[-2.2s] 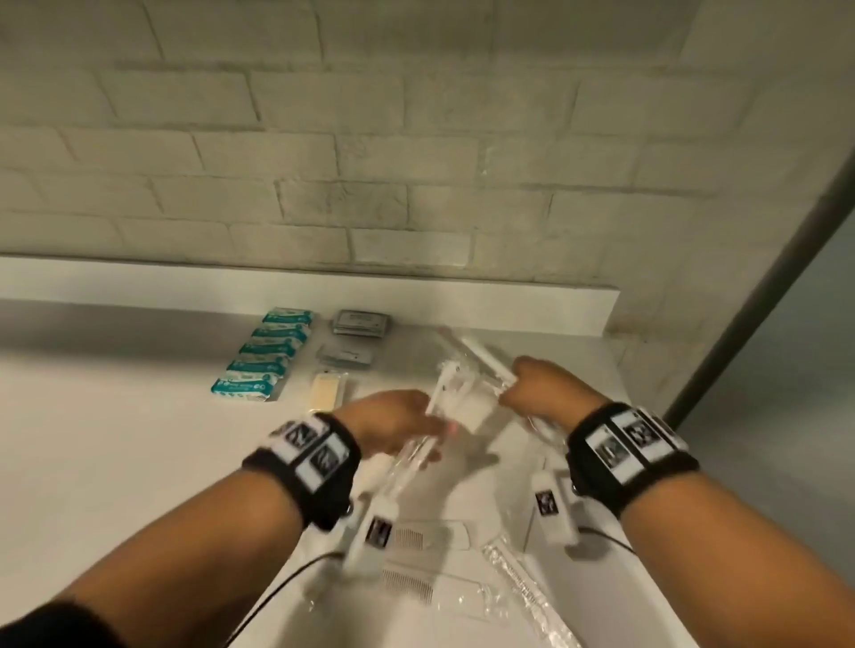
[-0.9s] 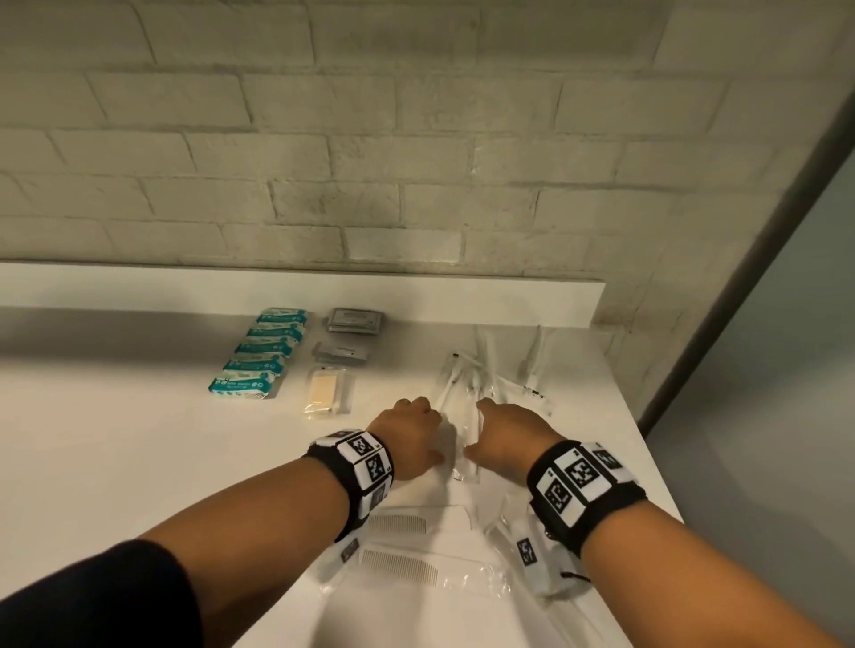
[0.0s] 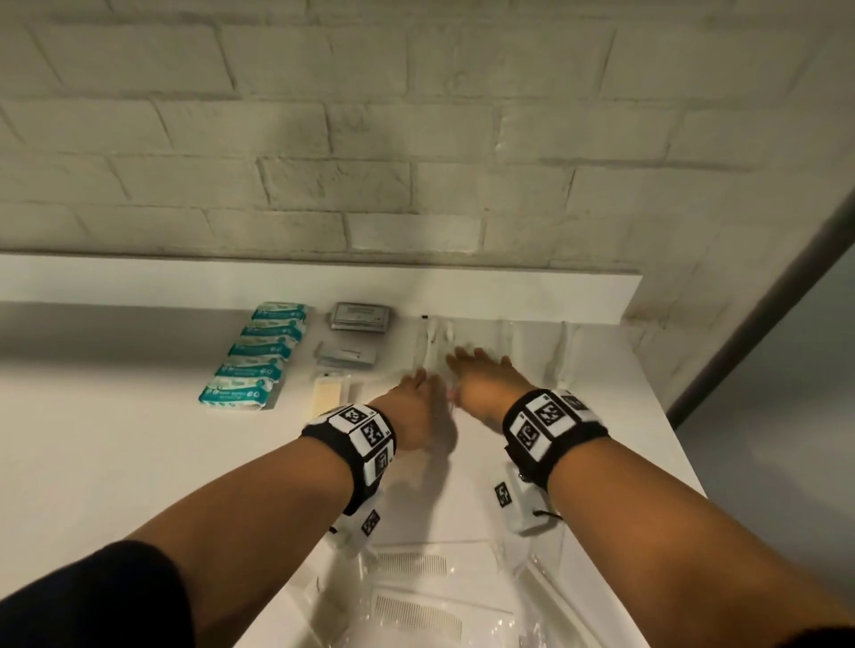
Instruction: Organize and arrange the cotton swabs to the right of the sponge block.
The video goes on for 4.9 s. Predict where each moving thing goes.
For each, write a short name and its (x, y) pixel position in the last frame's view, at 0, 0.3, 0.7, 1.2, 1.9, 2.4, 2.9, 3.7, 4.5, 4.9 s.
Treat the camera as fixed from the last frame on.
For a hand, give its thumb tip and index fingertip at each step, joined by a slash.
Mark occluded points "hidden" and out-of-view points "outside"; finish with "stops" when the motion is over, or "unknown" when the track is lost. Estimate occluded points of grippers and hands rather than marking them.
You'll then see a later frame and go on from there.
wrapped white swab stick: (505, 345) (511, 347) (489, 359) (475, 390) (464, 348) (457, 349) stops
wrapped white swab stick: hidden hidden hidden hidden (500, 352) (491, 357) (490, 370) (492, 382) (470, 355) (470, 355)
wrapped white swab stick: (558, 354) (558, 354) (558, 354) (558, 354) (558, 354) (558, 354) (558, 354) (558, 354) (564, 369) (515, 371)
left hand: (426, 420)/(428, 371) (453, 418)/(446, 384) (440, 405)/(440, 381) (441, 406)/(436, 404) (468, 417)/(476, 367) (477, 420)/(475, 381) (474, 418)/(478, 379) (468, 420)/(477, 382) (486, 424)/(489, 376) (496, 430)/(496, 386)
right hand: (450, 389)/(451, 355) (512, 370)/(521, 363) (485, 337)/(475, 331) (463, 396)/(477, 379) (502, 360)/(497, 348) (501, 326)/(513, 336) (491, 377)/(499, 376) (512, 370)/(503, 360) (577, 367)/(558, 359) (514, 381)/(533, 368)

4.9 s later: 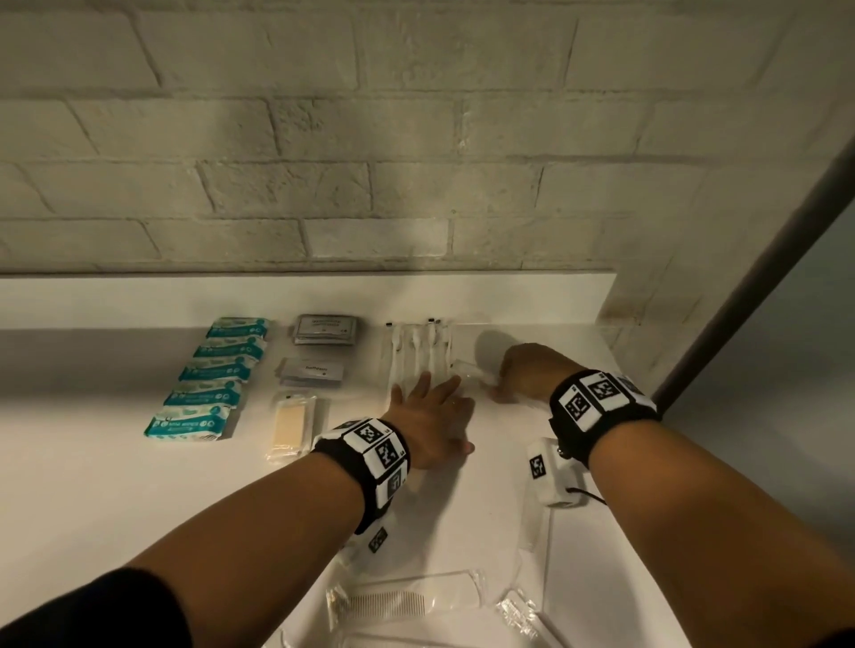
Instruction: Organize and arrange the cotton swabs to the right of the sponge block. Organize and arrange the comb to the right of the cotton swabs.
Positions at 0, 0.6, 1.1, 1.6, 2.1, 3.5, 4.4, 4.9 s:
wrapped white swab stick: (492, 379) (518, 377) (457, 372) (457, 360) stops
white comb in clear wrapper: (407, 597) (407, 597) (407, 597) (407, 597) (407, 589) (285, 628) (539, 520) (540, 529)
white comb in clear wrapper: outside outside outside outside outside (318, 598) (404, 612) (447, 619)
white comb in clear wrapper: (528, 620) (528, 620) (528, 620) (528, 620) outside (465, 558) (643, 519) (581, 506)
left hand: (474, 446)/(472, 397) (471, 443)/(466, 388) (448, 414)/(431, 367) (446, 418)/(434, 363) (414, 624)/(411, 566) outside/(281, 607) (546, 480)/(551, 477) (510, 512)/(501, 494)
right hand: (490, 390)/(510, 375) (527, 385)/(528, 375) (458, 380)/(462, 367) (475, 390)/(478, 359) outside/(561, 644) (476, 586)/(495, 549) (638, 484)/(628, 470) (631, 515)/(594, 496)

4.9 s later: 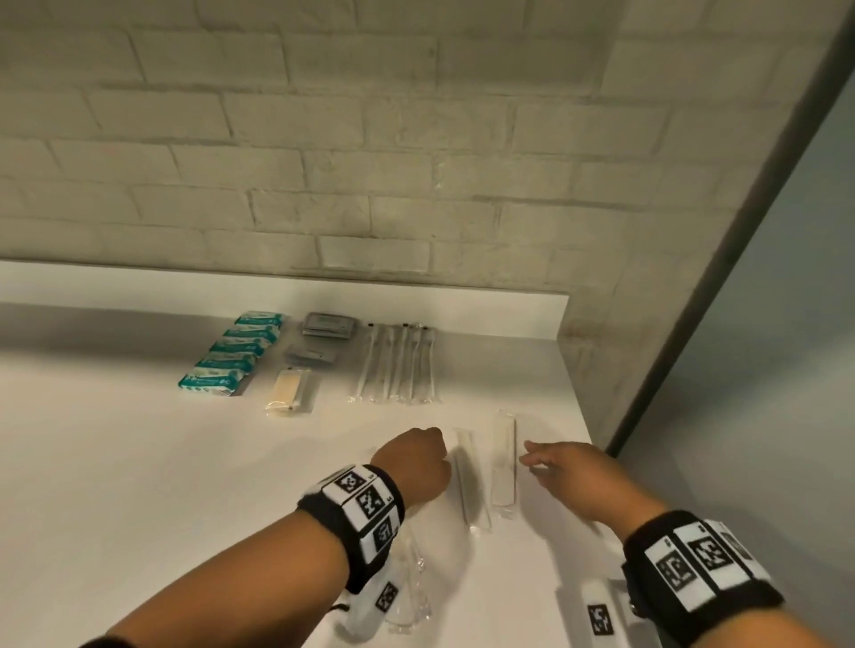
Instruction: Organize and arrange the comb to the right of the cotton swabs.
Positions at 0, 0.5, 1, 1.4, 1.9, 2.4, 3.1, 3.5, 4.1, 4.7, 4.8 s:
white comb in clear wrapper: (469, 478) (472, 454) (463, 446) (471, 394) (468, 368) (453, 367) (466, 375) (472, 365) (473, 355) (480, 359) (480, 359)
white comb in clear wrapper: (409, 581) (409, 581) (409, 581) (409, 581) (409, 581) (409, 581) (409, 581) (409, 581) (409, 581) (468, 523) (468, 526)
white comb in clear wrapper: (504, 462) (508, 462) (510, 454) (501, 404) (486, 378) (468, 393) (510, 453) (518, 427) (507, 383) stops
left hand: (444, 459)/(443, 451) (453, 457)/(446, 450) (435, 455)/(454, 440) (467, 426)/(464, 405) (464, 399)/(462, 382) (458, 376)/(458, 352) (465, 402)/(467, 386) (490, 403)/(489, 384) (484, 408)/(478, 399) (474, 387)/(477, 392) (471, 388)/(478, 390)
right hand: (540, 470)/(516, 457) (500, 492)/(510, 444) (503, 483)/(509, 434) (499, 431)/(499, 391) (482, 403)/(481, 372) (449, 423)/(456, 396) (500, 461)/(513, 409) (520, 400)/(533, 386) (502, 385)/(502, 370) (445, 478)/(468, 460) (449, 509)/(460, 480)

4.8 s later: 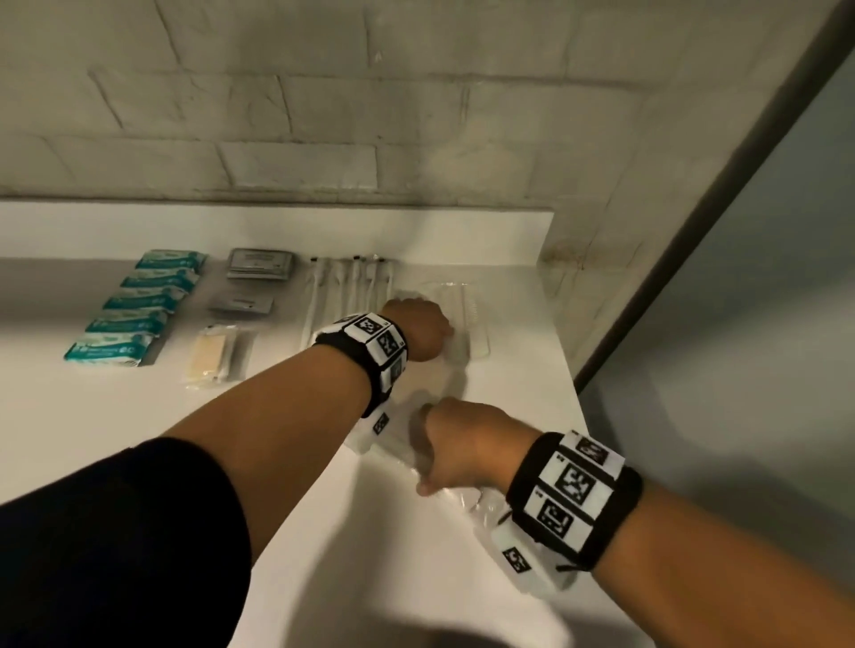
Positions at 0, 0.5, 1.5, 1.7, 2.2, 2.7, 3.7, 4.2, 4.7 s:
white comb in clear wrapper: (433, 305) (433, 305) (433, 305) (433, 305) (433, 305) (459, 301) (455, 307) (436, 306) (436, 306)
white comb in clear wrapper: (441, 478) (515, 347) (502, 327) (502, 327) (502, 327) (502, 327) (508, 304) stops
white comb in clear wrapper: hidden (423, 455) (433, 459) (429, 434) (541, 328) (543, 323) (532, 302) stops
left hand: (438, 335)/(447, 333) (439, 331)/(453, 331) (440, 327)/(452, 326) (436, 328)/(454, 325) (487, 325)/(487, 315) (514, 354)/(508, 321) (467, 351)/(464, 316) (418, 359)/(425, 317) (431, 365)/(454, 320)
right hand: (414, 492)/(427, 450) (516, 369)/(523, 352) (403, 475)/(420, 437) (450, 451)/(444, 427) (552, 340)/(555, 330) (553, 342)/(545, 314) (519, 347)/(486, 322) (481, 358)/(449, 330) (492, 352)/(476, 335)

